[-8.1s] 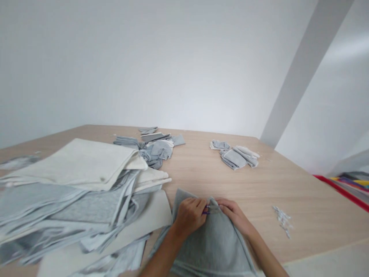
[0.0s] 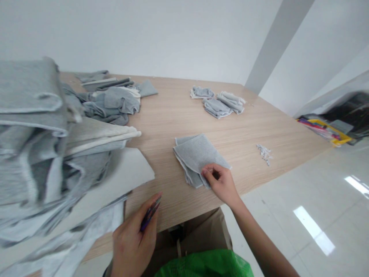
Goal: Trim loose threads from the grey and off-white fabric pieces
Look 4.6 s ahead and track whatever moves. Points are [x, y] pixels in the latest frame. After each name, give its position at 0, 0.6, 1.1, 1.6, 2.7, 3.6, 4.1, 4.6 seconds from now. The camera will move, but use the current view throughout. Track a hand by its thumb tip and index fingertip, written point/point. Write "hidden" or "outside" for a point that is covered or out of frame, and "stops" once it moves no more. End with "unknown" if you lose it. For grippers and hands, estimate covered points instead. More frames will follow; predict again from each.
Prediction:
purple thread snips: [150, 215] [157, 209] hidden hidden [172, 188] [175, 192] [178, 183] [187, 176]
right hand: [203, 170]/[202, 174] [215, 166]/[213, 170] [258, 171]/[255, 172] [275, 151]/[266, 149] [194, 191]/[193, 181] [196, 188]/[192, 182] [197, 185]/[192, 183] [202, 185]/[197, 180]

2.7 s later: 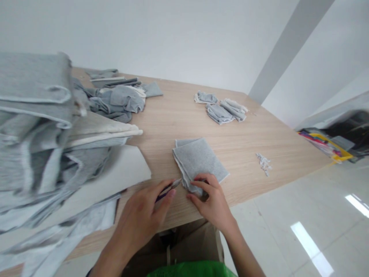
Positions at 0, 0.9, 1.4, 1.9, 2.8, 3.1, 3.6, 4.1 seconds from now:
purple thread snips: [168, 190] [170, 195] [174, 185] [184, 179] [181, 191] [178, 194] [179, 189] [179, 190]
small grey fabric stack: [199, 163] [199, 164] [199, 163] [200, 161] [198, 168] stops
left hand: [174, 193]/[174, 183] [177, 195]/[179, 184] [180, 187]/[181, 175] [192, 183]/[197, 174] [189, 192]/[188, 195] [189, 194]/[191, 191] [184, 195]/[191, 186] [187, 199]/[189, 190]
right hand: [190, 195]/[189, 185] [192, 192]/[189, 186] [193, 189]/[189, 186] [198, 189]/[194, 185] [200, 191]/[194, 186] [202, 193]/[194, 189] [202, 195]/[196, 191] [202, 197]/[199, 192]

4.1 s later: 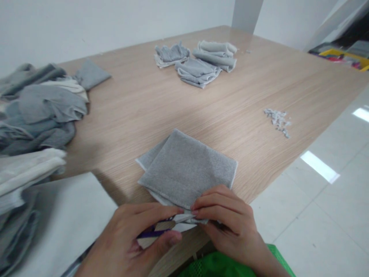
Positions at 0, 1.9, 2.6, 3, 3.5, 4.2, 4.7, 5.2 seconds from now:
purple thread snips: [161, 227] hidden [174, 230] [164, 230] [185, 208] [284, 109] [305, 80] [143, 226]
small grey fabric stack: [187, 173] [184, 175] [182, 176] [182, 175] [186, 166] [179, 165] [173, 168] [187, 176]
right hand: [202, 217]/[192, 221] [201, 214]/[198, 223] [201, 212]/[201, 222] [198, 214]/[201, 223] [194, 215]/[197, 219] [188, 212]/[196, 214] [193, 206]/[192, 208] [196, 214]/[193, 213]

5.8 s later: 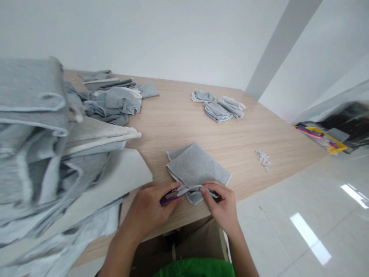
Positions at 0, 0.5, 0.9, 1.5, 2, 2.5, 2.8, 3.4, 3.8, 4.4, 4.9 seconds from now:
purple thread snips: [174, 194] [172, 192] [175, 195] [177, 195] [179, 198] [180, 205] [180, 204] [179, 203] [180, 204] [186, 201] [187, 201]
left hand: [179, 198]/[181, 186] [178, 192]/[179, 185] [179, 196]/[181, 189] [179, 196]/[182, 189] [181, 202]/[185, 194] [184, 210]/[190, 196] [183, 208]/[188, 196] [183, 206]/[189, 195] [185, 207]/[191, 195] [189, 205]/[194, 193] [190, 204]/[195, 191]
right hand: [203, 190]/[198, 190] [204, 189]/[200, 188] [204, 189]/[203, 189] [208, 201]/[196, 201] [202, 206]/[195, 199] [202, 207]/[196, 202] [203, 202]/[197, 202] [205, 200]/[200, 201] [206, 198]/[201, 199] [209, 194]/[205, 196] [210, 194]/[206, 195]

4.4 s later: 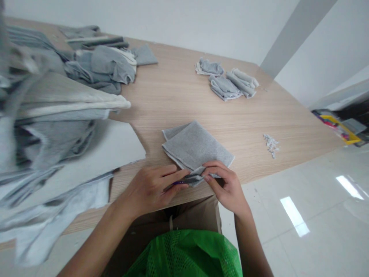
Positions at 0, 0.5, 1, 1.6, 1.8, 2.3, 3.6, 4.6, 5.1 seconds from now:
purple thread snips: [180, 182] [181, 182] [182, 180] [184, 179] [183, 180] [181, 180] [165, 179] [184, 171] [183, 167]
left hand: [184, 186]/[190, 174] [185, 185]/[191, 172] [184, 185]/[189, 174] [185, 184]/[190, 173] [184, 183]/[189, 173] [182, 184]/[189, 175] [179, 183]/[179, 169] [197, 175]/[194, 176] [195, 172]/[193, 175]
right hand: [206, 176]/[202, 178] [207, 176]/[203, 177] [208, 176]/[205, 177] [208, 175]/[205, 176] [208, 175]/[205, 176] [208, 175]/[206, 176] [207, 175]/[204, 177] [206, 176]/[203, 176] [195, 183]/[196, 176]

